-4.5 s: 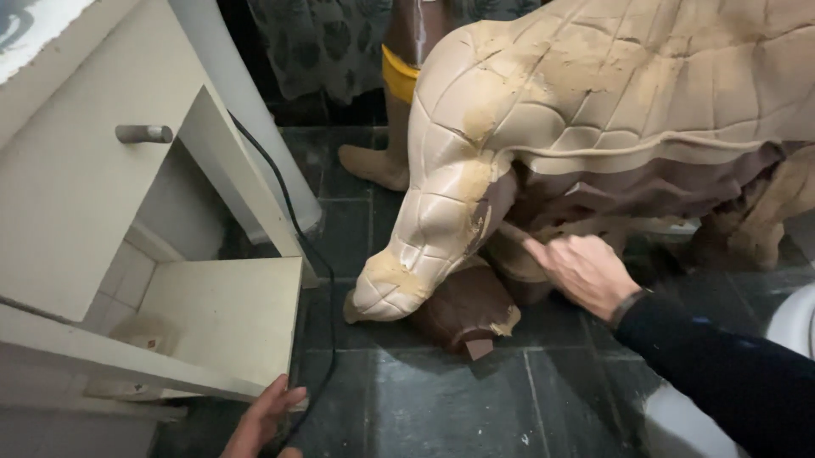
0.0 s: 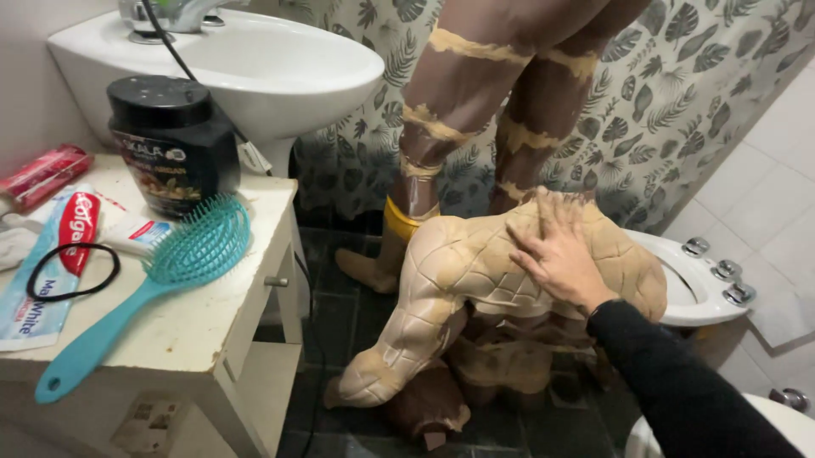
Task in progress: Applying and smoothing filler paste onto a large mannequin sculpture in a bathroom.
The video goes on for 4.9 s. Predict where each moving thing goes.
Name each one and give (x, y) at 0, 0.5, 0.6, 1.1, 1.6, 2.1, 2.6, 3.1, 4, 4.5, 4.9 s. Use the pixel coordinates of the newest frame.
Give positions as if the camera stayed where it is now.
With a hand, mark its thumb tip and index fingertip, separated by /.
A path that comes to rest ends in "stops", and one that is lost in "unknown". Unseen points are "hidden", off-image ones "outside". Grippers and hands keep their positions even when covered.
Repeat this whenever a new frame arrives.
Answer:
right hand: (508, 266)/(500, 240) outside outside outside outside outside/(384, 441) outside outside outside outside outside

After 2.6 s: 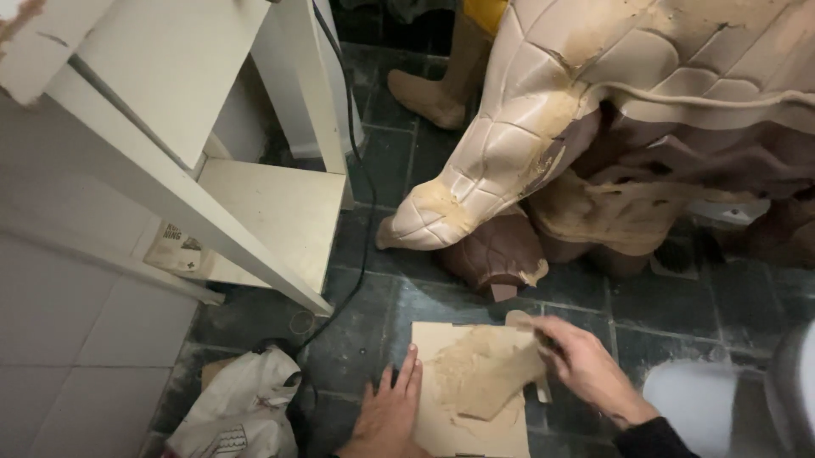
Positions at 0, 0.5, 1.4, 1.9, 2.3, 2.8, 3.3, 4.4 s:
cardboard scraper strip with filler paste: (502, 379) (518, 380) (480, 325) (477, 335) (457, 365) (517, 363) (487, 364) (511, 390)
right hand: (543, 349)/(522, 320) (540, 394)/(532, 381) (498, 337)/(502, 327) (490, 357)/(498, 350) (477, 379)/(476, 373) (526, 381)/(537, 378) (494, 389)/(504, 384) (513, 414)/(530, 413)

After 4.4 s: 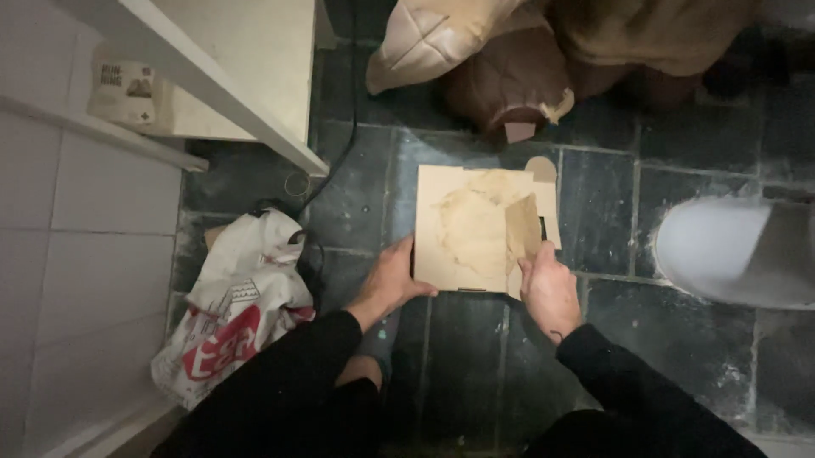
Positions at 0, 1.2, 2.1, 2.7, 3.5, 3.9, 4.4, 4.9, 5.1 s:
cardboard scraper strip with filler paste: (523, 235) (518, 185) (460, 197) (531, 205) (474, 228) (459, 231) (513, 245) (473, 250) (469, 243)
left hand: (435, 292)/(424, 230) (435, 294)/(409, 224) (432, 295)/(407, 225) (431, 295)/(406, 226) (434, 295)/(406, 226) (432, 293)/(411, 229) (429, 292)/(416, 238) stops
right hand: (523, 261)/(541, 258) (529, 197)/(548, 190) (472, 210)/(484, 201) (530, 223)/(547, 217) (482, 241)/(496, 240) (477, 247)/(483, 251) (518, 263)/(531, 264) (484, 264)/(497, 261) (479, 258)/(493, 252)

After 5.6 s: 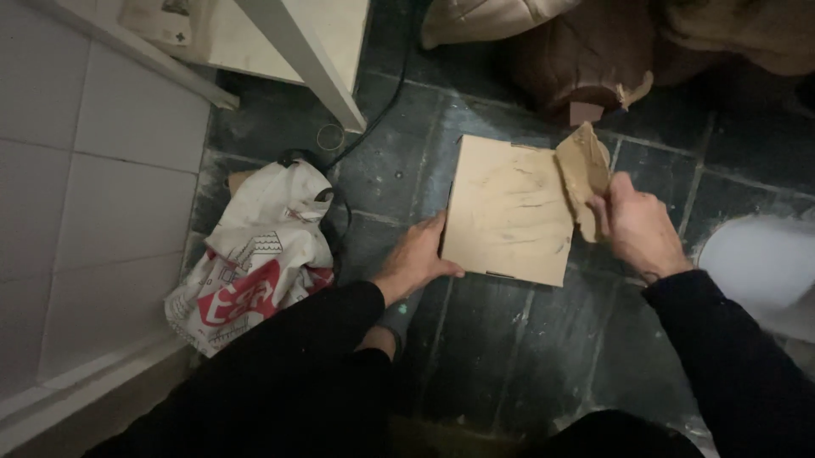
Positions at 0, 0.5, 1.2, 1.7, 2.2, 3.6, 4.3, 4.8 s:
flat cardboard box: (513, 211) (509, 210) (519, 209) (636, 231) (636, 231) hidden hidden hidden
cardboard scraper strip with filler paste: (583, 178) (528, 172) (514, 216) (670, 205) hidden hidden hidden hidden
left hand: (461, 273)/(452, 207) (461, 274)/(453, 217) (455, 269)/(444, 199) (634, 175)/(732, 2) unknown
right hand: (580, 202)/(599, 196) (540, 191)/(554, 180) (527, 225)/(536, 212) (706, 183)/(672, 164) unknown

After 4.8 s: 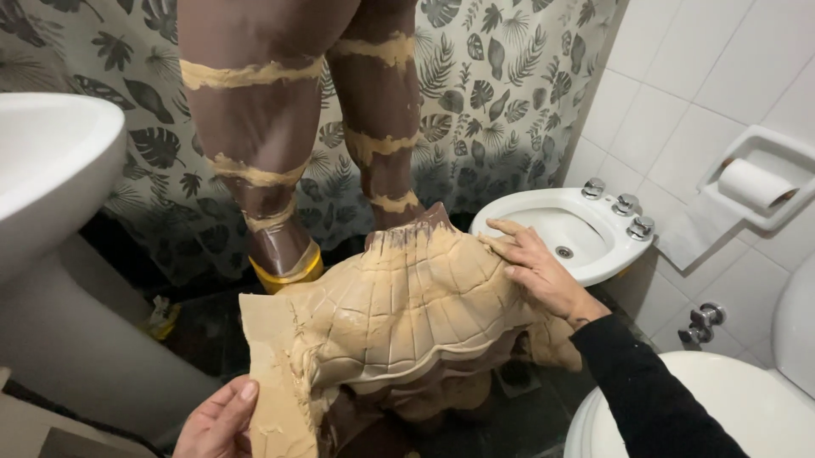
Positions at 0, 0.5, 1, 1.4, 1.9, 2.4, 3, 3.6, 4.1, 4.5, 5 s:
cardboard scraper strip with filler paste: (283, 379) (285, 386) (287, 392) (279, 392) (279, 387) (282, 387) (283, 379) (273, 385) (261, 389) stops
left hand: (250, 387)/(273, 380) (248, 386)/(269, 382) (253, 383)/(268, 391) (246, 384)/(263, 387) (247, 376)/(264, 379) (250, 380)/(271, 380) (246, 373)/(269, 370) (239, 378)/(263, 371) (224, 385)/(246, 381) stops
right hand: (510, 269)/(486, 237) (488, 317)/(477, 281) (450, 334)/(454, 287) (450, 331)/(467, 286) (466, 316)/(472, 280) (501, 270)/(504, 249) (426, 342)/(440, 271) (436, 302)/(442, 277) (443, 330)/(423, 286) (425, 329)/(415, 278) (426, 316)/(406, 266)

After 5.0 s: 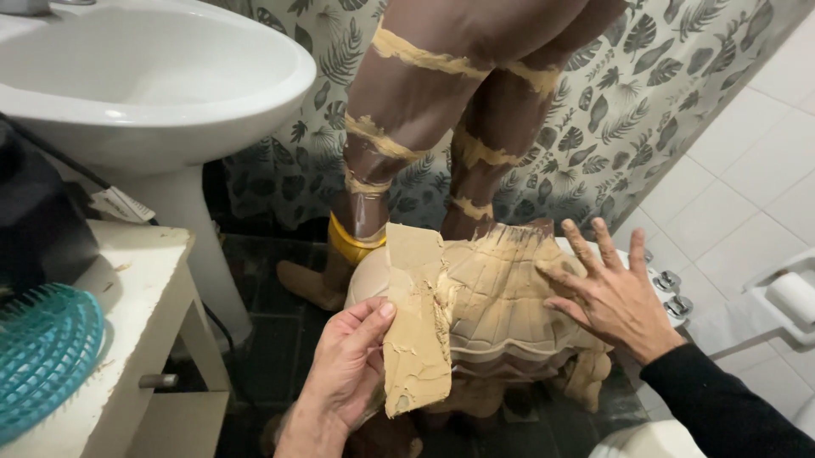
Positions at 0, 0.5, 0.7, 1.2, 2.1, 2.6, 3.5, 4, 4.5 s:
cardboard scraper strip with filler paste: (418, 319) (436, 321) (436, 323) (419, 310) (415, 305) (404, 300) (402, 298) (399, 298) (395, 296)
left hand: (388, 306)/(399, 313) (410, 313)/(417, 315) (410, 315)/(416, 316) (395, 304)/(405, 304) (394, 301)/(403, 301) (377, 293)/(389, 291) (375, 292)/(386, 292) (374, 291)/(386, 291) (369, 294)/(379, 292)
right hand: (545, 312)/(536, 264) (513, 338)/(504, 299) (494, 343)/(487, 299) (504, 365)/(489, 336) (501, 335)/(495, 328) (508, 299)/(508, 278) (503, 326)/(503, 297) (488, 326)/(489, 291) (483, 322)/(482, 287)

